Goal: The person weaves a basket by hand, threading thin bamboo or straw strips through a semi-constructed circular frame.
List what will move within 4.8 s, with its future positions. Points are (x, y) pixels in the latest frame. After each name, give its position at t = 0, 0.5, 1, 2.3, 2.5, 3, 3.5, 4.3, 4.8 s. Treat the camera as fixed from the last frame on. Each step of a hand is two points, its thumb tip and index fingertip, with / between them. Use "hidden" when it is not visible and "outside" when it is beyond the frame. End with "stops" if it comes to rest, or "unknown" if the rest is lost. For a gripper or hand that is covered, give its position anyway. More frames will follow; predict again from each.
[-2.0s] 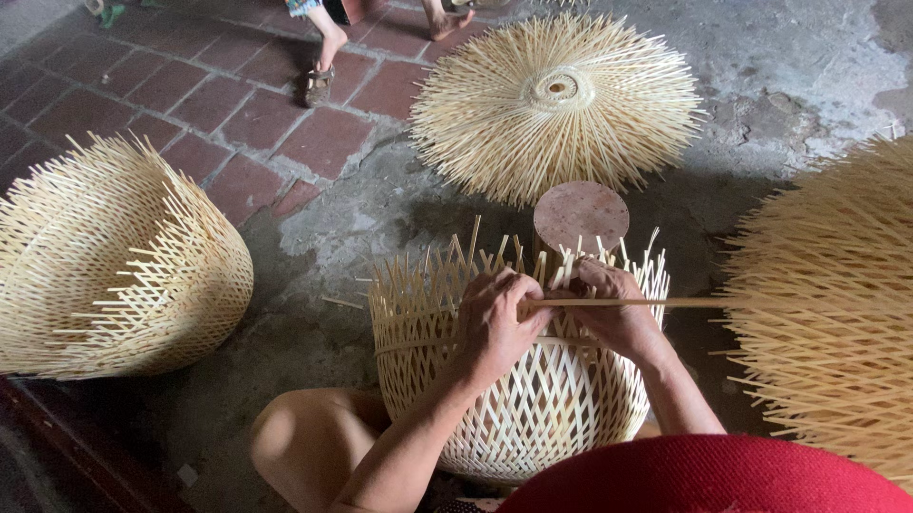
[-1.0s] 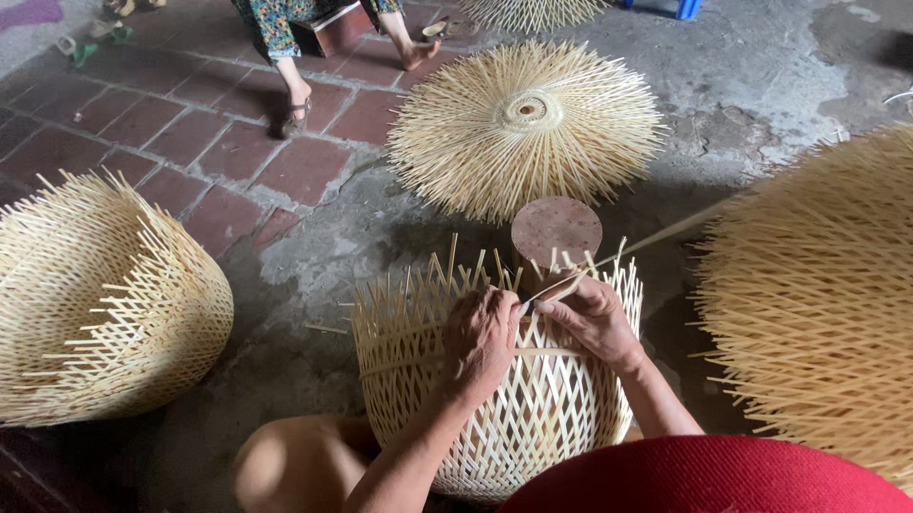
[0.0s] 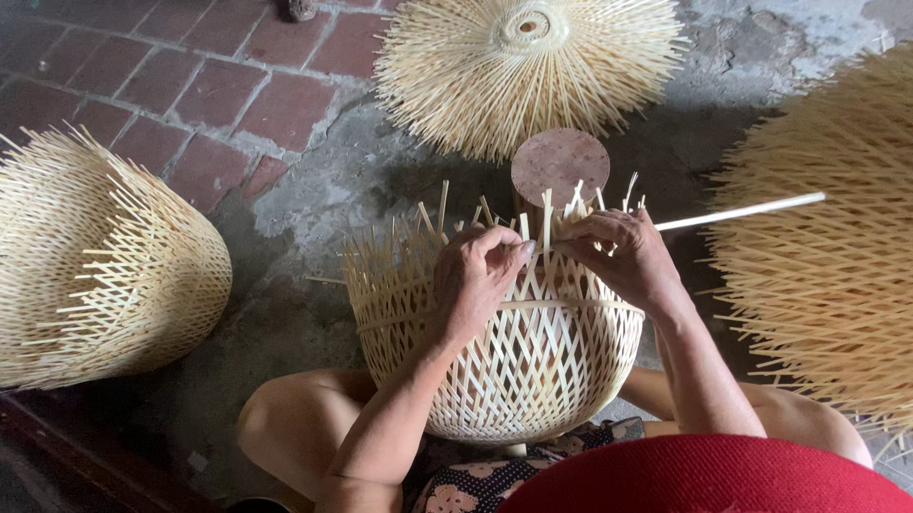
open-lattice bamboo basket with horizontal bands: (495, 328) (505, 325) (516, 317) (531, 309) (533, 309) (523, 327) (518, 322) (509, 325) (512, 329)
long thin bamboo strip: (678, 224) (663, 249) (658, 250) (661, 251) (661, 254) (650, 256) (652, 255) (647, 255) (648, 262)
left hand: (526, 247)/(517, 248) (552, 246)/(536, 245) (547, 234)/(528, 219) (548, 361)/(536, 299) (544, 363)/(539, 307) (496, 240)/(484, 233) (518, 236)/(509, 231) (522, 231)/(521, 210) (520, 254)/(498, 203)
right hand: (564, 247)/(558, 238) (572, 263)/(566, 258) (576, 267)/(572, 265) (575, 283)/(562, 263) (577, 279)/(568, 262) (578, 276)/(574, 266) (582, 271)/(576, 262) (576, 266)/(569, 258) (575, 271)/(567, 266)

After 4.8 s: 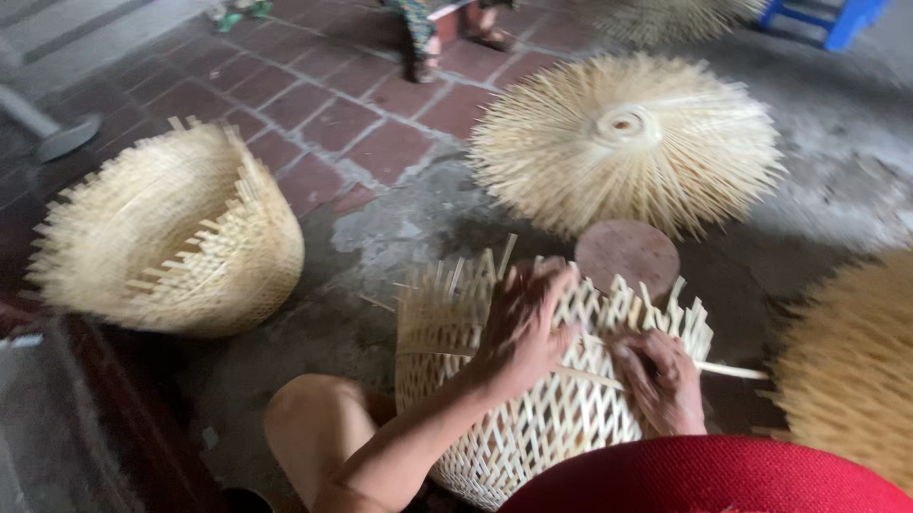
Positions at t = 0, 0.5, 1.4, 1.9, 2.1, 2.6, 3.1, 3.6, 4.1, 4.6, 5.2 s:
open-lattice bamboo basket with horizontal bands: (542, 388) (539, 379) (526, 376) (531, 377) (529, 381) (536, 373) (533, 383) (520, 370) (525, 385) stops
long thin bamboo strip: (692, 363) (688, 369) (684, 343) (693, 352) (683, 355) (728, 340) (699, 340) (723, 351) (713, 339) stops
left hand: (568, 319)/(561, 267) (574, 373)/(564, 316) (549, 352)/(543, 289) (407, 316)/(361, 283) (384, 317)/(356, 290) (392, 297)/(377, 282) (527, 364)/(504, 299) (537, 370)/(535, 318) (540, 374)/(535, 321) (539, 373)/(533, 321) (548, 342)/(532, 324)
right hand: (616, 352)/(610, 344) (619, 351)/(617, 343) (667, 376)/(681, 347) (668, 366)/(664, 343) (672, 365)/(661, 345) (704, 385)/(673, 373) (723, 390)/(709, 386) (605, 341)/(605, 313) (571, 334)/(571, 324) (561, 329)/(562, 308) (556, 329)/(555, 325)

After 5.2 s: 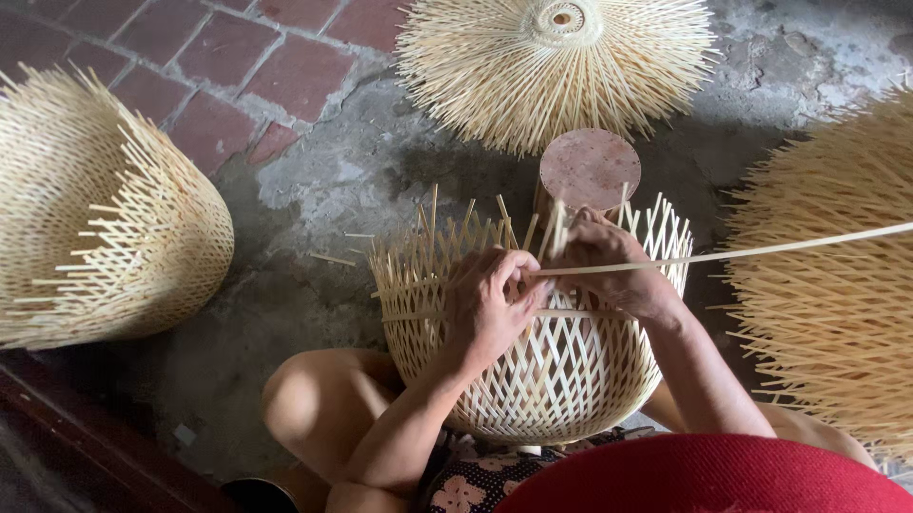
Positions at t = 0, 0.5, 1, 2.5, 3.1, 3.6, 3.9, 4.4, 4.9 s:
open-lattice bamboo basket with horizontal bands: (528, 331) (530, 336) (524, 330) (527, 337) (535, 331) (542, 319) (552, 316) stops
long thin bamboo strip: (720, 256) (705, 273) (686, 170) (706, 170) (701, 269) (683, 276) (686, 275) (684, 279) (677, 277)
left hand: (549, 286)/(532, 272) (552, 279)/(527, 276) (534, 265)/(523, 262) (542, 267)/(535, 269) (560, 258)/(544, 263) (556, 252)/(543, 247) (551, 338)/(539, 290) (551, 370)/(546, 312) (560, 401)/(550, 340)
right hand: (556, 272)/(555, 268) (562, 274)/(563, 272) (562, 278)/(556, 266) (564, 259)/(581, 249) (586, 285)/(585, 277) (583, 305)/(575, 287) (585, 305)/(575, 285) (586, 305)/(577, 286) (587, 318)/(583, 297)

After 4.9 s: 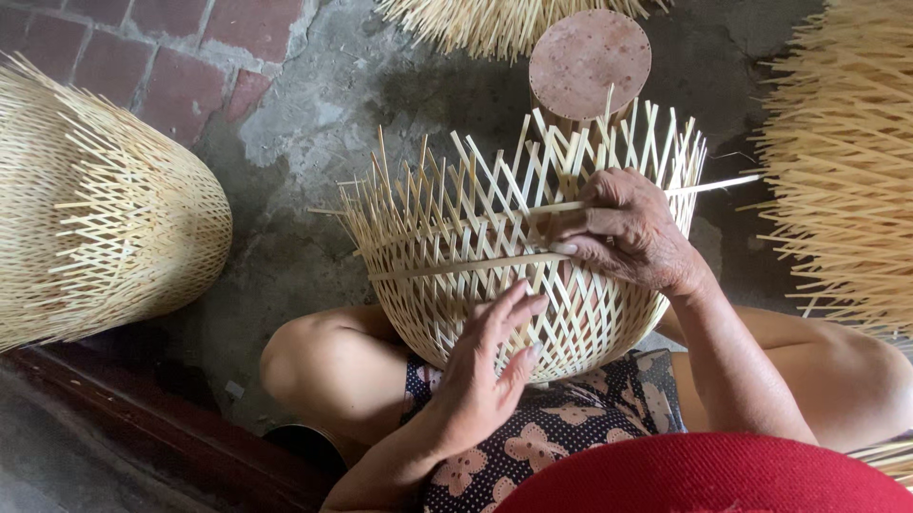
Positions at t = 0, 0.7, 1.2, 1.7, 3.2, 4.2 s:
open-lattice bamboo basket with horizontal bands: (524, 259) (527, 253) (523, 265) (517, 278) (502, 294) (495, 281)
long thin bamboo strip: (665, 192) (672, 188) (659, 194) (648, 203) (644, 217) (683, 195)
left hand: (537, 350)/(513, 292) (523, 339)/(506, 300) (487, 269)/(484, 254) (485, 178)/(477, 173) (538, 256)/(501, 186) (538, 253)/(512, 191)
right hand: (560, 256)/(555, 232) (561, 245)/(572, 215) (568, 215)/(569, 202) (568, 213)/(564, 200) (558, 222)/(559, 206) (625, 242)/(630, 226)

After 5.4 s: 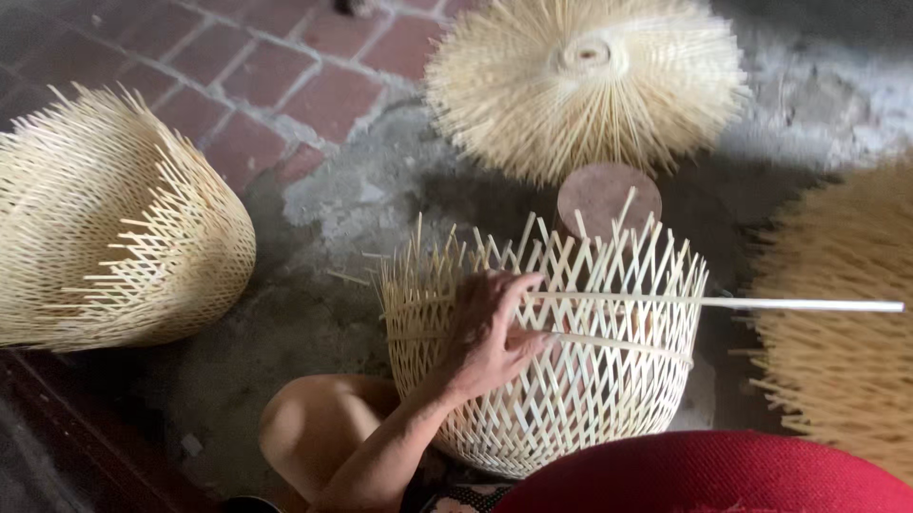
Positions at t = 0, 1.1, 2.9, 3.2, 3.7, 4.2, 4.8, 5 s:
open-lattice bamboo basket with horizontal bands: (542, 359) (542, 368) (528, 368) (531, 378) (535, 385) (533, 389) (533, 371) (533, 369)
long thin bamboo strip: (713, 302) (749, 305) (694, 303) (696, 314) (726, 299) (727, 291) (730, 283) (737, 299)
left hand: (554, 347)/(537, 288) (553, 356)/(531, 307) (547, 361)/(523, 308) (547, 359)/(521, 303) (547, 329)/(530, 308) (552, 325)/(530, 317) (543, 324)/(541, 310) (549, 309)/(545, 300)
right hand: (644, 378)/(642, 378) (590, 327)/(583, 306) (578, 295)/(575, 292) (559, 315)/(558, 307) (563, 311)/(558, 313) (598, 305)/(573, 311) (575, 318)/(586, 299) (593, 310)/(595, 303)

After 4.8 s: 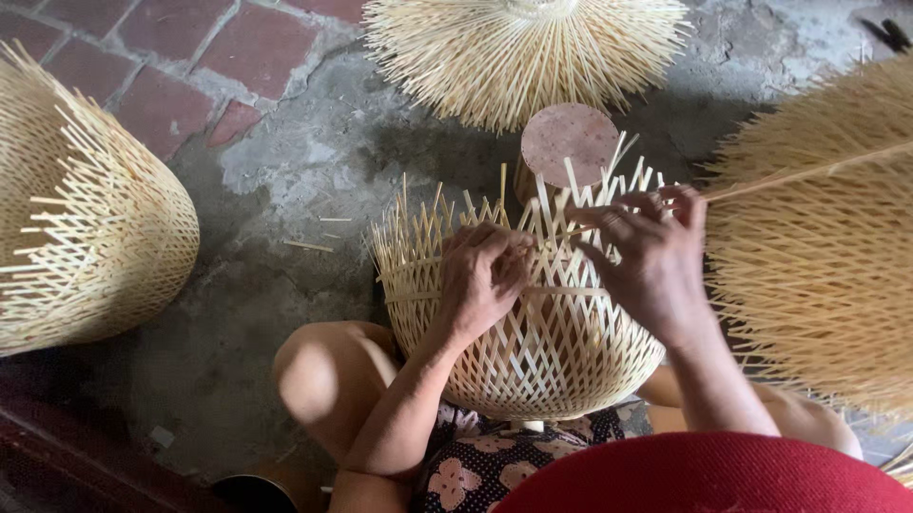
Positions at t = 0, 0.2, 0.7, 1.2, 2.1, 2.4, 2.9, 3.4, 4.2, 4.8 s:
open-lattice bamboo basket with horizontal bands: (522, 306) (521, 304) (534, 314) (534, 308) (533, 299) (534, 299) (536, 312) (539, 316) (536, 317) (528, 321)
long thin bamboo strip: (720, 195) (726, 211) (678, 252) (668, 247) (658, 246) (659, 241) (662, 245) (666, 246) (664, 249) (655, 248)
left hand: (528, 258)/(524, 243) (533, 241)/(528, 232) (546, 241)/(527, 232) (556, 239)/(537, 238) (520, 331)/(509, 332) (517, 332)/(508, 329) (492, 246)/(487, 239) (513, 230)/(508, 230) (520, 224)/(496, 177) (538, 232)/(529, 208)
right hand: (563, 248)/(573, 226) (581, 237)/(581, 230) (583, 258)/(582, 246) (584, 267)/(588, 258) (580, 256)/(586, 254) (581, 254)/(587, 252) (581, 257)/(585, 255) (585, 263)/(586, 255) (581, 262)/(582, 253) (569, 266)/(567, 253)

